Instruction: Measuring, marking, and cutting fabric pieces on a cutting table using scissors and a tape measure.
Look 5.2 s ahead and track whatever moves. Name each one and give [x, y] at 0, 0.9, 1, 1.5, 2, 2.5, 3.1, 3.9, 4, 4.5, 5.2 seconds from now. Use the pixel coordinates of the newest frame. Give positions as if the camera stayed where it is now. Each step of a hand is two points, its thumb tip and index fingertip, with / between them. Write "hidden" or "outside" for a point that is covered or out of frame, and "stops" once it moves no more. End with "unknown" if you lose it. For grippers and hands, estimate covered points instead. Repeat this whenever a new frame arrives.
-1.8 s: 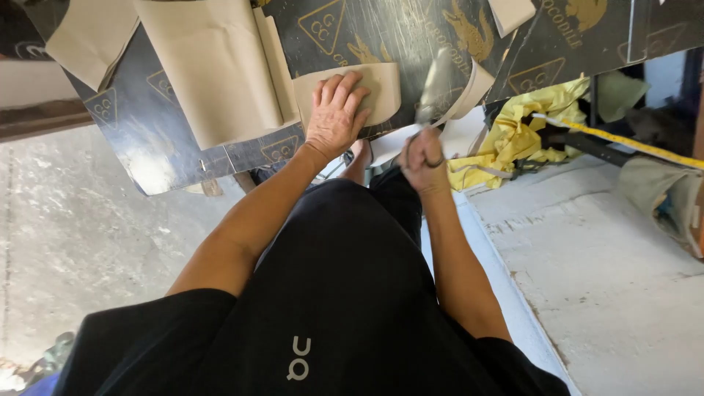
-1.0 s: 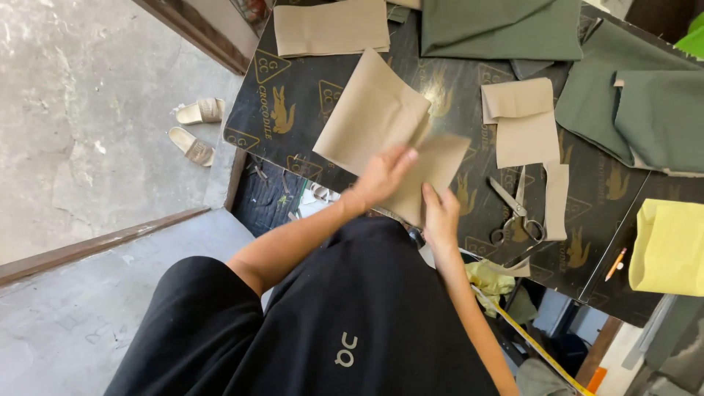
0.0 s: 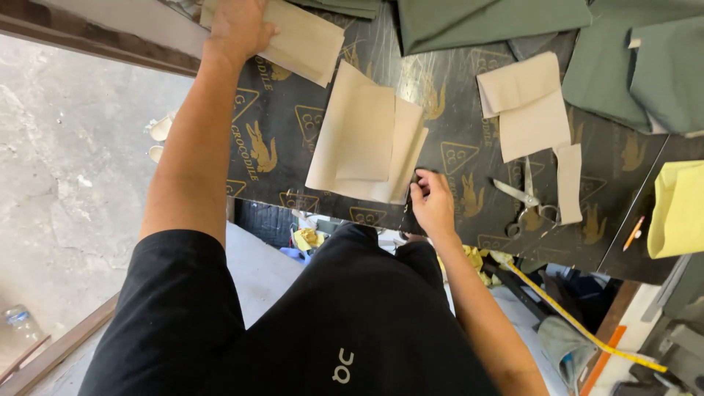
large folded beige fabric: [368, 148] [368, 148] [368, 148] [375, 108] [409, 125] [409, 125] [409, 125] [409, 125] [409, 125] [409, 125] [354, 100]
folded beige fabric rectangle: [284, 38] [359, 100] [357, 120] [342, 80] [359, 88] [359, 88] [359, 88] [359, 88] [359, 88] [359, 88] [321, 85]
yellow pattern paper: [679, 209] [679, 209] [679, 209] [679, 209] [679, 209] outside outside [693, 189] stops
small curved green fabric piece: hidden hidden hidden [686, 282] [686, 282] [686, 282] [698, 271] [695, 274] [691, 271] [652, 293] [681, 285]
left hand: [278, 29]/outside [341, 126]/[323, 99] [360, 148]/[351, 113] [362, 111]/[346, 76] [538, 220]/[551, 200] [574, 224]/[590, 201] outside [678, 290]/[663, 279] [666, 284]/[652, 277] [586, 246]/[584, 243] [325, 80]/[303, 55]
right hand: [415, 186]/[417, 173] [451, 219]/[449, 212] [472, 224]/[476, 219] [523, 218]/[528, 212] [682, 257]/[670, 265] [679, 218]/outside [681, 287]/[701, 284] [681, 301]/[679, 299] [682, 302]/[680, 301] [677, 315]/[685, 308] [587, 253]/[603, 243]

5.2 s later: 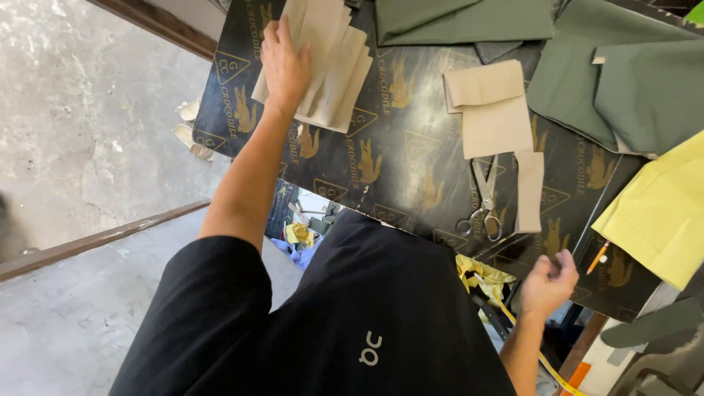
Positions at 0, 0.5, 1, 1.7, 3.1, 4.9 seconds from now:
metal tailor scissors: [486, 204] [488, 206] [486, 212] [541, 217] stops
large folded beige fabric: [339, 79] [335, 79] [329, 91] stops
folded beige fabric rectangle: [306, 55] [308, 47] [293, 65] stops
irregular beige fabric remnant: [491, 110] [491, 110] [500, 113] [405, 159] [411, 158] [525, 117]
left hand: [304, 44]/[285, 17] [327, 72]/[317, 43] [463, 88]/[466, 87] [353, 153]/[365, 159] [368, 138]/[366, 114] [415, 72]/[438, 71]
right hand: [546, 259]/[564, 251] [475, 234]/[488, 221] [478, 242]/[484, 232] [523, 240]/[535, 230] [469, 183]/[472, 176] [577, 172]/[568, 163]

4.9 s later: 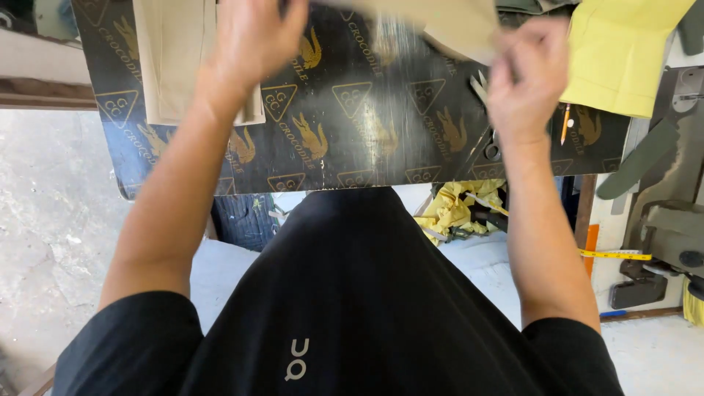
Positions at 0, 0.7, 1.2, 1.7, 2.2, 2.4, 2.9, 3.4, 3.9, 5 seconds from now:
metal tailor scissors: [484, 105] [484, 105] [484, 105] [484, 105] [484, 105] [484, 105] [484, 105] [484, 105] [493, 120] [397, 159]
irregular beige fabric remnant: [429, 20] [329, 93] [325, 94] [323, 84] [323, 84] [323, 84] [323, 84] [323, 84] [323, 84] [316, 89]
left hand: [294, 25]/[316, 12] [310, 135]/[301, 131] [308, 140]/[297, 137] [328, 140]/[336, 122] [344, 126]/[338, 121] [339, 120]/[337, 122] [360, 133]/[361, 105] [359, 133]/[353, 102] [361, 138]/[365, 129] [360, 140]/[359, 131]
right hand: [503, 54]/[490, 49] [451, 118]/[458, 98] [337, 166]/[346, 132] [338, 167]/[346, 136] [347, 160]/[358, 129] [347, 157]/[358, 127] [361, 139]/[361, 121] [477, 159]/[476, 139] [488, 156]/[490, 149] [381, 172]/[393, 190]

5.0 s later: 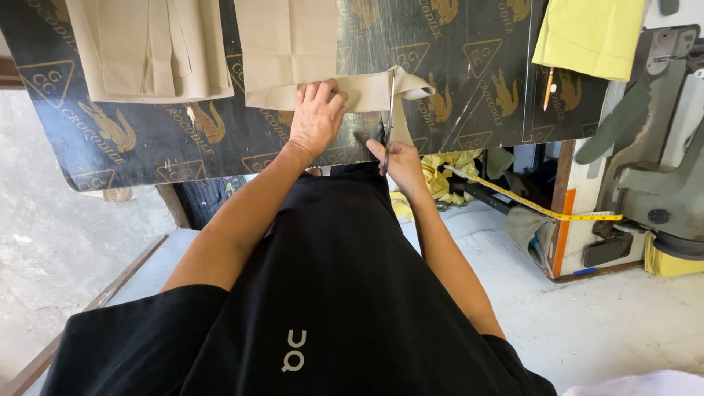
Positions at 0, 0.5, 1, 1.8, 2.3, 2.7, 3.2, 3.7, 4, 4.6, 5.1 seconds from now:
metal tailor scissors: [388, 126] [466, 150] [445, 144] [418, 136] [406, 128] [391, 115] [378, 103] [365, 93] [359, 88] [358, 36] [353, 34]
irregular beige fabric remnant: [292, 53] [344, 32] [367, 16] stops
thin beige fabric offcut: [409, 97] [481, 139] hidden hidden hidden hidden hidden hidden hidden hidden hidden
left hand: [344, 110]/[343, 100] [358, 102]/[360, 101] [374, 117]/[339, 79] [381, 123]/[340, 80] [378, 119]/[341, 82] [362, 110]/[327, 70] [361, 112]/[322, 64] [360, 113]/[321, 65] [359, 108]/[320, 65] [336, 96]/[303, 36] [333, 95]/[305, 32]
right hand: [369, 143]/[381, 162] [448, 159]/[442, 179] [454, 169]/[481, 164] [421, 166]/[445, 160] [407, 156]/[436, 150] [393, 146]/[419, 143] [382, 134]/[405, 132] [368, 126]/[392, 125] [360, 120]/[386, 119] [388, 59]/[402, 35] [381, 51]/[394, 13]

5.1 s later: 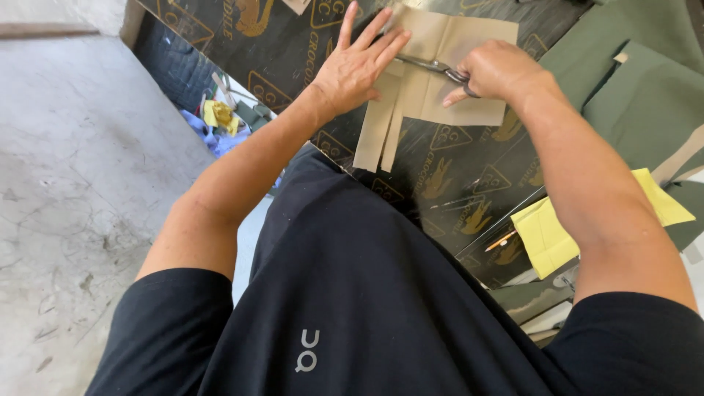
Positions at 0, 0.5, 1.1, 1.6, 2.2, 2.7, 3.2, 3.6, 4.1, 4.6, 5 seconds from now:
metal tailor scissors: [438, 68] [451, 167] [384, 173] [368, 189] [365, 197] [364, 194] [355, 169] [351, 176] [354, 153] [354, 150] [354, 147]
irregular beige fabric remnant: [444, 55] [444, 55] [466, 67] [410, 71] [481, 90] [431, 103] [444, 87] [436, 87] stops
beige fabric strip: hidden [346, 88] outside stops
left hand: [377, 94]/[409, 28] [333, 52]/[332, 45] [409, 45]/[432, 40] [412, 59]/[450, 20] [494, 48]/[499, 40] [375, 135]/[397, 108] [406, 46]/[436, 26] [405, 59]/[434, 17] [366, 107]/[403, 63] [363, 109]/[402, 62] [360, 112]/[400, 65]
right hand: [443, 106]/[479, 90] [424, 188]/[434, 205] [363, 173]/[361, 199] [343, 184]/[336, 214] [339, 192]/[332, 221] [334, 195]/[328, 215] [331, 176]/[341, 207] [330, 191]/[338, 220] [324, 166]/[329, 182] [323, 160]/[331, 183] [323, 158]/[336, 183]

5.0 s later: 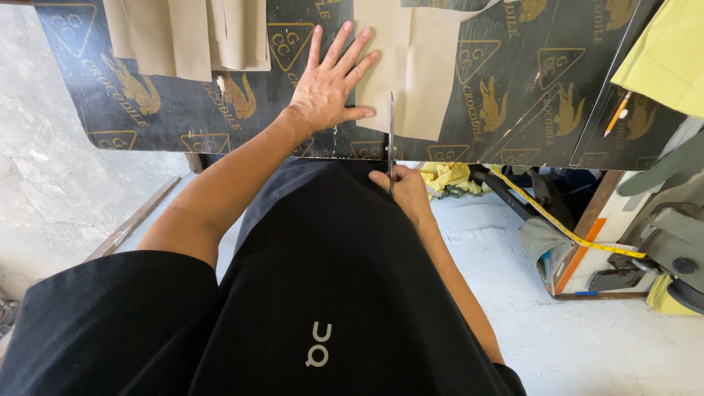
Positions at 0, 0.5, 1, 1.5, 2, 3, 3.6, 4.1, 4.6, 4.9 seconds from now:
metal tailor scissors: [391, 145] [388, 125] [389, 105] [387, 86] [388, 68] [403, 69] [424, 65] [436, 63] [425, 45] [450, 54]
beige fabric strip: hidden hidden hidden hidden [374, 66] [369, 67] [363, 70] [363, 66] [359, 71] [351, 61]
left hand: [374, 116]/[380, 50] [374, 122]/[378, 57] [373, 80]/[371, 7] [373, 83]/[371, 10] [375, 57]/outside [362, 67]/[371, 43] [345, 67]/[374, 44] [345, 64]/[374, 44] [347, 66]/[372, 43] [355, 67]/[348, 58]
right hand: [371, 173]/[396, 186] [368, 153]/[389, 172] [365, 134]/[386, 154] [364, 112]/[384, 132] [362, 96]/[385, 119] [384, 101]/[408, 117] [418, 104]/[451, 109] [436, 101]/[470, 100] [422, 83]/[458, 84] [433, 89]/[454, 111]

